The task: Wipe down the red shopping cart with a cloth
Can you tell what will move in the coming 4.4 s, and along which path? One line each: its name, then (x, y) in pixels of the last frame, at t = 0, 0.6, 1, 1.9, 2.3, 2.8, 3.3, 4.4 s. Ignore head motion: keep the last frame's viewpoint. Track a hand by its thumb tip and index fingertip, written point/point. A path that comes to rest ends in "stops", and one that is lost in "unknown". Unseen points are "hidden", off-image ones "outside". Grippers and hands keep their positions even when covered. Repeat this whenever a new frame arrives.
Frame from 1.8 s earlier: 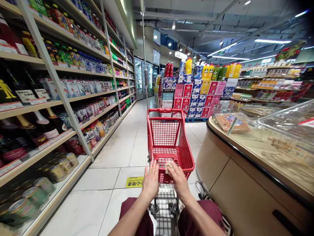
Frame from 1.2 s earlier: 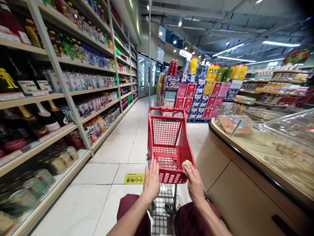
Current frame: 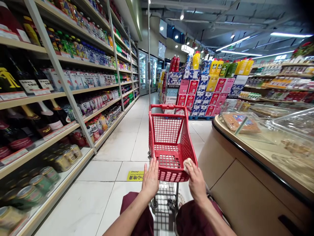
small whitish cloth: (188, 164) (184, 164) (189, 152) (148, 139) (165, 163) hidden hidden (189, 160)
left hand: (153, 178)/(158, 162) (165, 183)/(171, 167) (164, 182)/(170, 167) (148, 186)/(156, 168) (145, 180)/(151, 164) (150, 173)/(156, 162) (158, 174)/(163, 161) (159, 164)/(162, 158)
right hand: (186, 173)/(180, 163) (194, 173)/(185, 167) (197, 160)/(190, 155) (150, 143)/(145, 140) (165, 164)/(160, 162) unknown

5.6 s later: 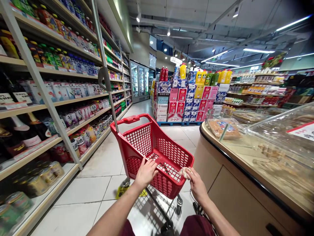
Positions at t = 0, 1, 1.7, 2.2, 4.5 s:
red shopping cart: (153, 157) (150, 158) (147, 159) (147, 159) (146, 154)
small whitish cloth: (185, 172) (186, 165) (158, 159) (172, 159) (141, 153)
left hand: (159, 171)/(158, 166) (152, 169)/(151, 157) (148, 170)/(148, 157) (137, 168)/(139, 154) (128, 159)/(132, 148)
right hand: (190, 181)/(183, 172) (191, 172)/(187, 164) (168, 164)/(162, 158) (175, 166)/(168, 158) (146, 157)/(138, 151)

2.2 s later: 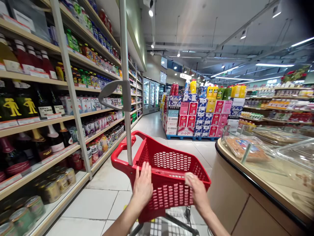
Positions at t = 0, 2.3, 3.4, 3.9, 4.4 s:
small whitish cloth: (189, 178) (156, 168) (206, 180) (201, 176) (179, 177)
left hand: (153, 184)/(154, 169) (143, 173)/(147, 161) (155, 180)/(157, 167) (159, 184)/(161, 170) (162, 185)/(165, 172)
right hand: (192, 187)/(184, 177) (160, 173)/(153, 165) (205, 182)/(198, 174) (202, 181)/(194, 173) (189, 180)/(181, 172)

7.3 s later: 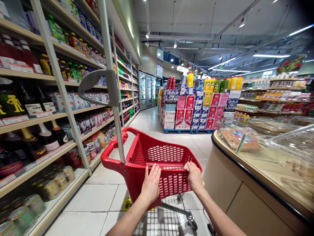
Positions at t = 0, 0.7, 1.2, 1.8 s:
red shopping cart: (155, 168) (155, 170) (155, 172) (153, 175)
small whitish cloth: (187, 167) (171, 166) (123, 168) (134, 153)
left hand: (159, 185)/(162, 169) (141, 178)/(146, 164) (117, 173)/(123, 159) (113, 177)/(123, 159)
right hand: (189, 172)/(183, 163) (175, 171)/(169, 163) (129, 173)/(123, 163) (125, 162)/(113, 161)

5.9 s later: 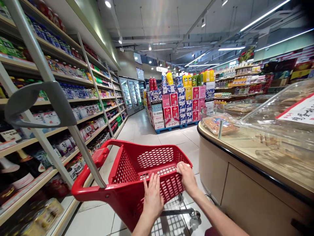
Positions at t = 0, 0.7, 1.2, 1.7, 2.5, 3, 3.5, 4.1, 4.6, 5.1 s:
small whitish cloth: (179, 168) (185, 166) (160, 176) (156, 177) (150, 177) (156, 171) (165, 170) (152, 178) (153, 173) (152, 172)
left hand: (158, 197)/(159, 176) (158, 197)/(160, 177) (146, 194)/(147, 178) (142, 195)/(144, 178) (135, 197)/(137, 179) (128, 199)/(131, 180) (131, 197)/(132, 179) (139, 195)/(139, 178) (134, 197)/(134, 179) (125, 199)/(125, 181)
right hand: (182, 170)/(176, 165) (184, 171)/(178, 165) (170, 176)/(162, 170) (166, 177)/(158, 171) (159, 177)/(152, 172) (155, 175)/(149, 171) (165, 173)/(160, 167) (160, 178)/(154, 171) (159, 176)/(153, 169) (150, 177)/(143, 170)

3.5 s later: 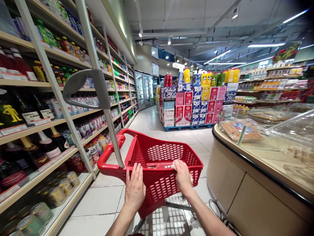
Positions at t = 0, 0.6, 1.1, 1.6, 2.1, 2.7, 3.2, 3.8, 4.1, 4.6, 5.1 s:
small whitish cloth: (175, 165) (161, 169) (163, 165) (163, 164) (156, 185) (172, 163) (180, 170) (188, 178) (189, 181) (197, 182) (199, 172)
left hand: (142, 182)/(144, 166) (149, 182)/(150, 167) (144, 183)/(146, 167) (137, 183)/(138, 167) (136, 184)/(137, 167) (152, 181)/(153, 165) (160, 180)/(161, 165) (166, 182)/(168, 167) (166, 182)/(168, 167) (166, 183)/(168, 167) (165, 185)/(167, 169)
right hand: (175, 168)/(170, 161) (170, 171)/(164, 163) (169, 169)/(163, 162) (160, 168)/(155, 161) (159, 190)/(153, 182) (173, 177)/(169, 169) (183, 180)/(178, 172) (189, 182)/(185, 173) (194, 183)/(187, 175) (203, 185)/(196, 175) (203, 179)/(199, 169)

